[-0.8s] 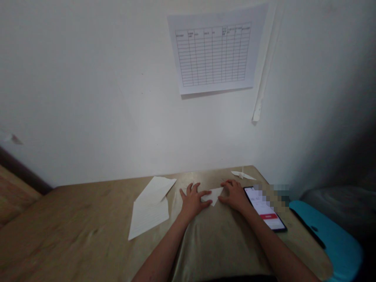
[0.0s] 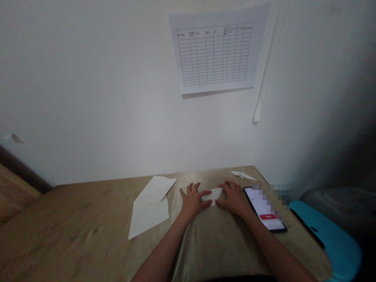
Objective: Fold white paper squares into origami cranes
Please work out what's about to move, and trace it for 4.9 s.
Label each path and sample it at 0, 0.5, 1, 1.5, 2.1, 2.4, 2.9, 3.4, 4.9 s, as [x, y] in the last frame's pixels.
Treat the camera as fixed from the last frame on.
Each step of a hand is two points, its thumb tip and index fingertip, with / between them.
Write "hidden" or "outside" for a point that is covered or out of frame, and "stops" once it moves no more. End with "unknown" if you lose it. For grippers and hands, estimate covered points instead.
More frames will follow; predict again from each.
right hand: [218, 201]/[221, 186] [216, 205]/[220, 186] [218, 201]/[220, 187] [223, 190]/[221, 187] [225, 187]/[222, 186] [225, 187]/[222, 186] [222, 191]/[222, 187] [218, 200]/[219, 188] [221, 195]/[220, 189]

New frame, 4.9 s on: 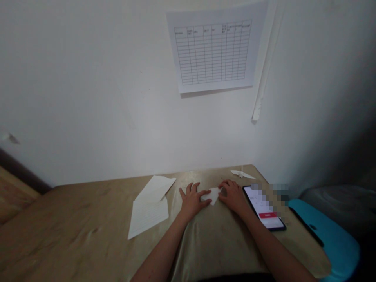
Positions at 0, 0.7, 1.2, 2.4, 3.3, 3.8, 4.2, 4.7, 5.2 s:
left hand: [211, 202]/[210, 191] [210, 202]/[210, 191] [210, 202]/[209, 191] [210, 202]/[209, 191] [209, 202]/[209, 192] [206, 196]/[206, 182] [205, 194]/[206, 194] [209, 195]/[211, 191] [213, 199]/[214, 192]
right hand: [221, 194]/[219, 188] [225, 185]/[224, 185] [224, 187]/[223, 185] [215, 205]/[218, 188] [218, 196]/[214, 192] [218, 193]/[218, 195] [218, 191]/[219, 192] [215, 192]/[211, 191] [214, 195]/[214, 192]

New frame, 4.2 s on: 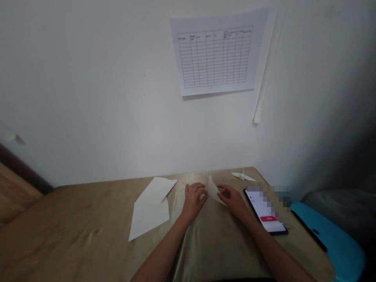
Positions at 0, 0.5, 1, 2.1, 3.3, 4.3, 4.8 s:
left hand: [206, 196]/[207, 196] [210, 197]/[212, 193] [214, 201]/[215, 194] [214, 199]/[214, 196] [206, 196]/[209, 189] [201, 198]/[205, 195] [207, 203]/[206, 195]
right hand: [219, 193]/[220, 194] [216, 195]/[212, 193] [215, 197]/[215, 194] [215, 196]/[216, 191] [220, 193]/[217, 188] [222, 197]/[217, 195] [218, 199]/[215, 195]

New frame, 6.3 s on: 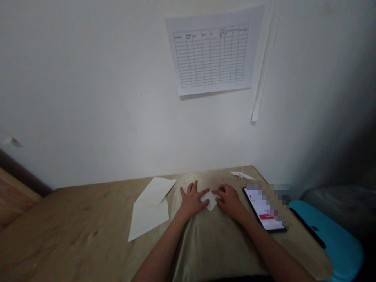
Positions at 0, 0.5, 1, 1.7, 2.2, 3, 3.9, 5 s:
left hand: [209, 202]/[209, 189] [205, 204]/[205, 195] [203, 203]/[200, 200] [203, 201]/[206, 194] [208, 200]/[209, 190] stops
right hand: [218, 200]/[212, 192] [218, 199]/[212, 192] [218, 200]/[213, 192] [218, 199]/[212, 192] [218, 199]/[213, 192] [216, 197]/[211, 189] [219, 199]/[220, 198] [217, 199]/[212, 190]

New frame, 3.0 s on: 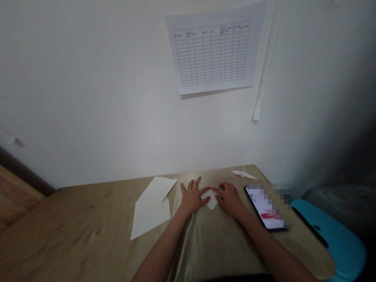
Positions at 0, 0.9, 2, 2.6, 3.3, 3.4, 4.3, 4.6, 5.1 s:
left hand: [210, 199]/[211, 188] [211, 199]/[210, 188] [213, 200]/[210, 189] [209, 203]/[205, 202] [210, 201]/[210, 190] [210, 201]/[211, 189] [214, 204]/[210, 189] [215, 208]/[209, 189] [206, 198]/[209, 190]
right hand: [217, 196]/[212, 188] [220, 198]/[221, 197] [218, 198]/[213, 190] [218, 197]/[213, 190] [218, 198]/[212, 189] [218, 199]/[211, 189] [224, 196]/[225, 196] [222, 198]/[220, 191] [223, 199]/[220, 196]

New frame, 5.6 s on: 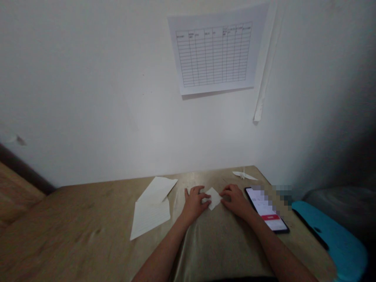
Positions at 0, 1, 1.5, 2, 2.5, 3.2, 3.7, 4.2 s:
left hand: [210, 202]/[210, 197] [215, 207]/[211, 198] [212, 204]/[211, 199] [212, 204]/[210, 199] [217, 206]/[211, 198] [212, 202]/[212, 200] [213, 209]/[214, 201] [213, 207]/[212, 198]
right hand: [223, 200]/[221, 196] [226, 198]/[222, 197] [225, 198]/[221, 196] [225, 198]/[222, 197] [223, 198]/[221, 198] [220, 195]/[218, 195] [220, 193]/[219, 195] [217, 193]/[216, 194]

